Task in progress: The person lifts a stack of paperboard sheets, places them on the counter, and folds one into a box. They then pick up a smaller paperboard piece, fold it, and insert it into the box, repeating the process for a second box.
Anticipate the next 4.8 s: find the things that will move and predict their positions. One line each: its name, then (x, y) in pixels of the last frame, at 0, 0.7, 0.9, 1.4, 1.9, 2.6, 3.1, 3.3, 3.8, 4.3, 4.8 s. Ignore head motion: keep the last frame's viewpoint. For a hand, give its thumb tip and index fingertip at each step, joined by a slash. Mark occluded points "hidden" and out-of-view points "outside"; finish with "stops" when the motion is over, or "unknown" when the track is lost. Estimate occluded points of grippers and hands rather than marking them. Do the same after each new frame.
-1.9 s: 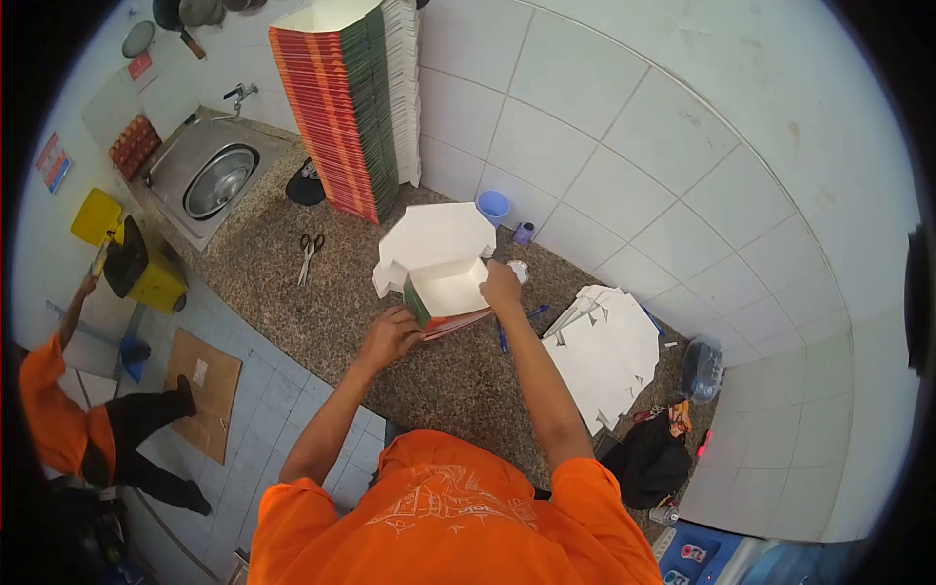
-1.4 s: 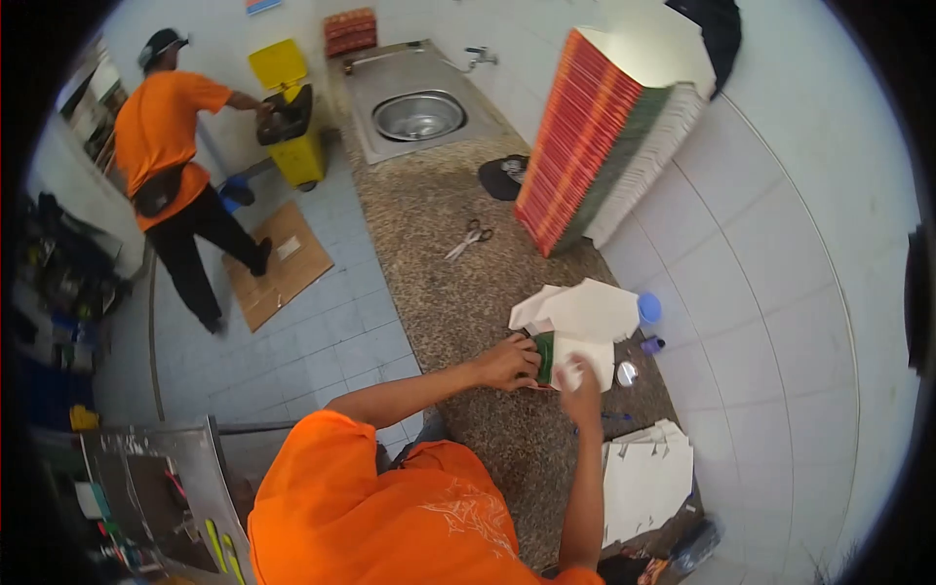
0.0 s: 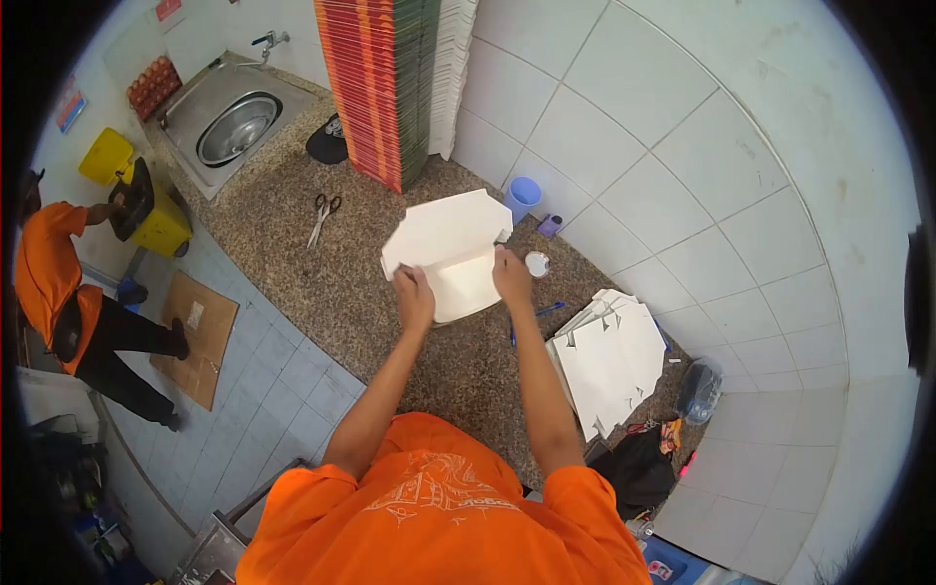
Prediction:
red and green paperboard box: (453, 259) (454, 262) (455, 262) (463, 257) (485, 268) stops
red and green paperboard box blank: (613, 363) (613, 363) (613, 363) (624, 366) (577, 361) (622, 382) (628, 387) (628, 360) (635, 367) (636, 416) (557, 459)
left hand: (421, 266)/(411, 265) (412, 256)/(408, 262) (413, 257)/(407, 261) (423, 248)/(417, 252) (540, 349)/(546, 353) (595, 384)/(591, 377) (620, 393)/(624, 388) (626, 389)/(634, 392) (624, 406)/(625, 414) (606, 414)/(610, 412) (551, 427)/(566, 414)
right hand: (498, 248)/(500, 255) (503, 267)/(504, 273) (513, 278)/(520, 276) (587, 391)/(593, 376) (549, 436)/(551, 422) (558, 435)/(598, 411) (606, 429)/(634, 418) (613, 429)/(639, 415) (608, 427)/(628, 417) (632, 453)/(623, 432) (564, 442)/(574, 428)

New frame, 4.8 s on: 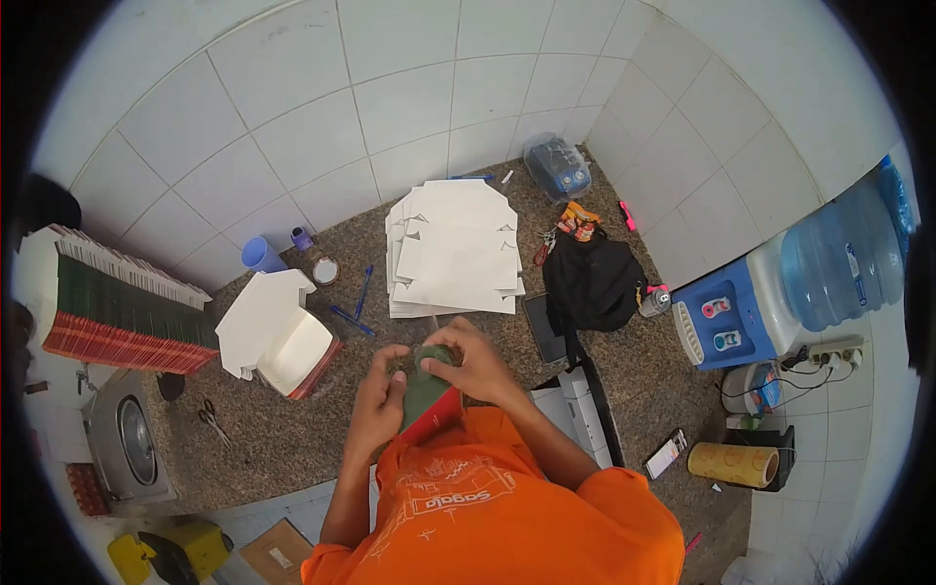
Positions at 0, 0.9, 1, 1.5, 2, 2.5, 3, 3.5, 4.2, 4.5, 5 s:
red and green paperboard box blank: (429, 398) (418, 390) (427, 431) (425, 415) (360, 342) (339, 300) (345, 344) (333, 335) (405, 400) (347, 349) (386, 338)
left hand: (403, 379)/(404, 355) (401, 416)/(406, 402) (425, 434)/(433, 428) (405, 397)/(420, 409) (348, 357)/(359, 347) (346, 339)/(363, 327) (353, 343)/(370, 339) (355, 339)/(377, 345) (378, 424)/(399, 365) (373, 396)/(333, 344) (424, 404)/(343, 340)
right hand: (424, 376)/(420, 357) (430, 348)/(418, 327) (417, 379)/(401, 369) (427, 383)/(411, 369) (399, 400)/(398, 385) (400, 376)/(384, 360) (401, 358)/(384, 329) (391, 345)/(383, 330) (411, 356)/(399, 328) (450, 307)/(438, 301) (444, 316)/(430, 316)

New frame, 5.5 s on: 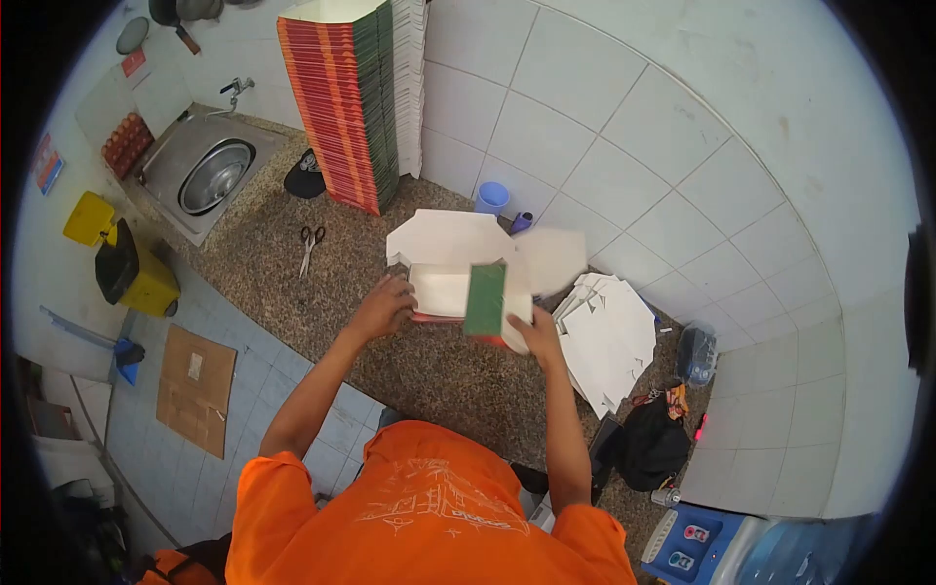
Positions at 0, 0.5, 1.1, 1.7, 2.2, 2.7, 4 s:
red and green paperboard box blank: (509, 292) (442, 267) (430, 268) (436, 272) (429, 268) (432, 264) (438, 265)
left hand: (407, 317)/(419, 301) (416, 331)/(415, 318) (411, 331)/(405, 322) (413, 334)/(406, 298) (417, 326)/(402, 286) (399, 266)/(395, 265) (399, 262)/(395, 263)
right hand: (511, 317)/(514, 306) (477, 276)/(487, 266) (451, 282)/(463, 266) (409, 309)/(421, 307) (402, 297)/(412, 293) (477, 267)/(480, 273) (482, 268)/(484, 274)

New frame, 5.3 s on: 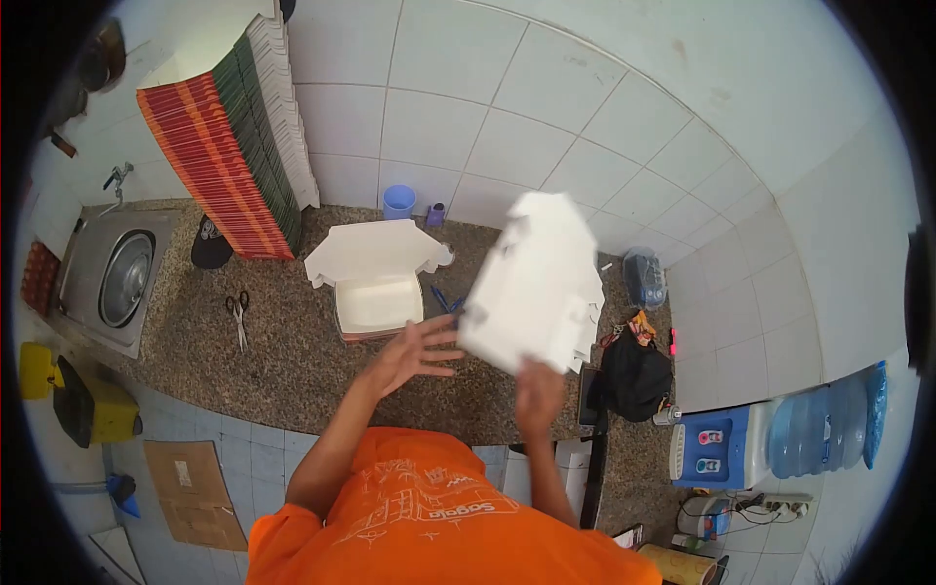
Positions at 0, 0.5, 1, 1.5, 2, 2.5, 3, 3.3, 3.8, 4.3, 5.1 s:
red and green paperboard box blank: (532, 285) (562, 341) (564, 335) (568, 312) (590, 319) (506, 428) (511, 403) (528, 362) (488, 440) (487, 424) (501, 355)
left hand: (428, 326)/(450, 328) (516, 350)/(499, 319) (570, 349)/(575, 346) (592, 356)/(597, 369) (585, 375)/(584, 376) (518, 400)/(532, 375) (506, 374)/(521, 359) (490, 384)/(491, 374) (498, 433)/(503, 439) (505, 407)/(501, 420) (517, 337)/(524, 357)
right hand: (527, 373)/(528, 364) (588, 417)/(605, 402) (565, 404)/(587, 386) (596, 398)/(604, 379) (600, 398)/(608, 379) (539, 412)/(541, 399) (544, 415)/(566, 387) (580, 385)/(583, 372) (528, 401)/(526, 385) (519, 397)/(512, 385) (520, 384)/(528, 371)

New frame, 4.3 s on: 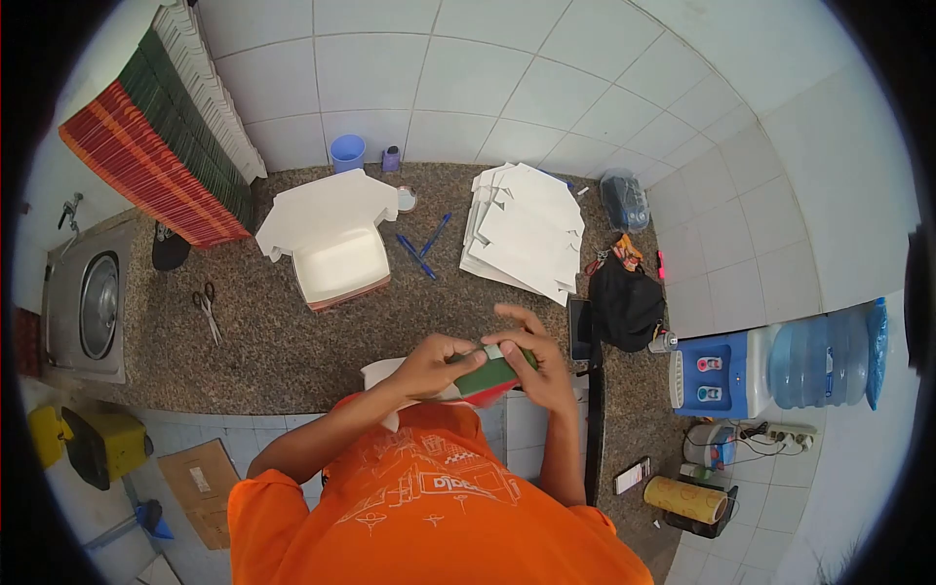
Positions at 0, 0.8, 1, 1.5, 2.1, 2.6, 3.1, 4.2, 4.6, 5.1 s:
red and green paperboard box blank: (471, 379) (475, 302) (475, 295) (517, 369) (507, 316) (400, 285) (330, 242) (320, 244) (306, 241) (308, 247)
left hand: (485, 360)/(484, 374) (487, 281)/(499, 302) (502, 305)/(510, 328) (470, 371)/(498, 339) (488, 370)/(502, 326) (317, 313)/(307, 281) (330, 324)/(321, 314) (330, 318)/(295, 288) (335, 312)/(298, 289) (267, 264)/(265, 267)
right hand: (499, 348)/(489, 336) (498, 333)/(505, 318) (504, 320)/(520, 314) (560, 313)/(548, 287) (534, 298)/(536, 285) (416, 275)/(414, 256) (372, 235)/(375, 217) (310, 294)/(312, 283) (309, 265)/(321, 252) (351, 225)/(355, 227)

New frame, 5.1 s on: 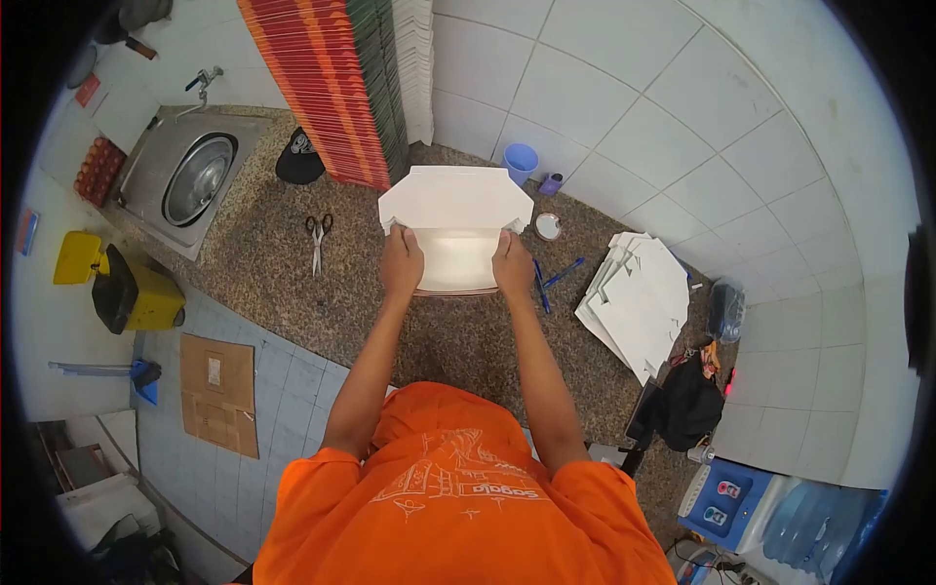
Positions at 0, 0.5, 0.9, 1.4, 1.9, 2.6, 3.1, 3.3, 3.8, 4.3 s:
red and green paperboard box blank: (642, 303) (642, 303) (642, 303) (642, 303) (647, 307) (658, 305) (653, 316) (586, 353) (660, 315) (647, 334)
left hand: (409, 231)/(403, 231) (409, 233)/(405, 235) (408, 233)/(405, 237) (412, 231)/(409, 235) (401, 262)/(405, 263) (438, 298)/(440, 304) (556, 325)/(559, 323) (551, 348)/(552, 340) (629, 381)/(631, 351) (651, 364)/(653, 357)
right hand: (505, 233)/(504, 235) (504, 235)/(505, 240) (577, 293)/(601, 274) (619, 341)/(627, 319) (621, 343)/(626, 327) (645, 322)/(650, 325) (619, 373)/(621, 370) (561, 399)/(582, 388) (596, 395)/(619, 373) (634, 399)/(655, 382)

